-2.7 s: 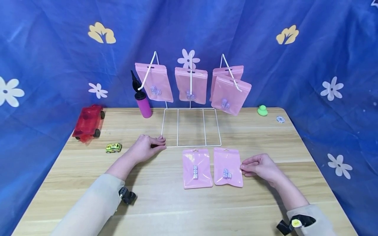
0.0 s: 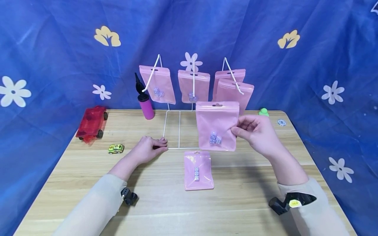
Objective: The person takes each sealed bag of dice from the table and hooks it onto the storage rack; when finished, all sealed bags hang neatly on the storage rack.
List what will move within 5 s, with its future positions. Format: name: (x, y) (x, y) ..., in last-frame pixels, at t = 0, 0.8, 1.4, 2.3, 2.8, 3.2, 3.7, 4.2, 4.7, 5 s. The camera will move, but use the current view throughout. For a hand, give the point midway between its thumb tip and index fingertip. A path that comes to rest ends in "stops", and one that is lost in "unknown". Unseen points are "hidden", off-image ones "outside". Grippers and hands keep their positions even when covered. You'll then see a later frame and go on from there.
pink sealed bag of dice: (217, 126) (195, 118) (192, 112) (193, 101) stops
left hand: (157, 147) (157, 147) (157, 147) (157, 147) (157, 146) (150, 137) (136, 114) (133, 90) (138, 89) (138, 89)
right hand: (222, 129) (202, 122) (197, 116) (197, 107) (205, 127) (208, 147) (206, 160) (202, 164) (200, 163) (198, 163)

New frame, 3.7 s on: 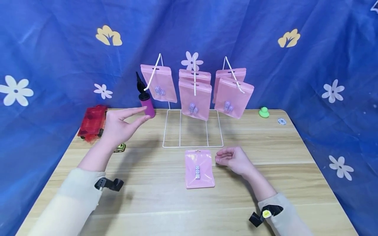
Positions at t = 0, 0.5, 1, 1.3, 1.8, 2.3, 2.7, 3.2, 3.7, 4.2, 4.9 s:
pink sealed bag of dice: (200, 169) (200, 169) (199, 169) (198, 169) (201, 167) (211, 153) (216, 142) (215, 129) (201, 120) (181, 116) (160, 112)
left hand: (137, 113) (134, 89) (140, 88) (140, 88) unknown
right hand: (207, 159) (203, 162) (200, 161) (199, 161) (203, 160) (213, 151) (220, 140) (220, 126) (207, 118) (189, 114) (168, 110)

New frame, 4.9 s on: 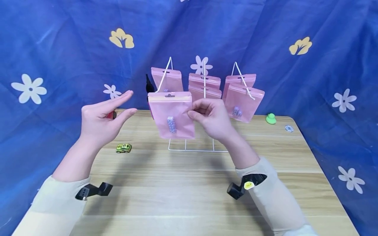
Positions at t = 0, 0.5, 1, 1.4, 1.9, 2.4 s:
pink sealed bag of dice: (172, 115) (161, 113) (159, 111) (162, 104) (165, 96) (167, 93)
left hand: (124, 101) (118, 113) (121, 115) (127, 117) (145, 126) (154, 135)
right hand: (178, 113) (165, 110) (162, 108) (165, 102) (166, 95) (166, 92)

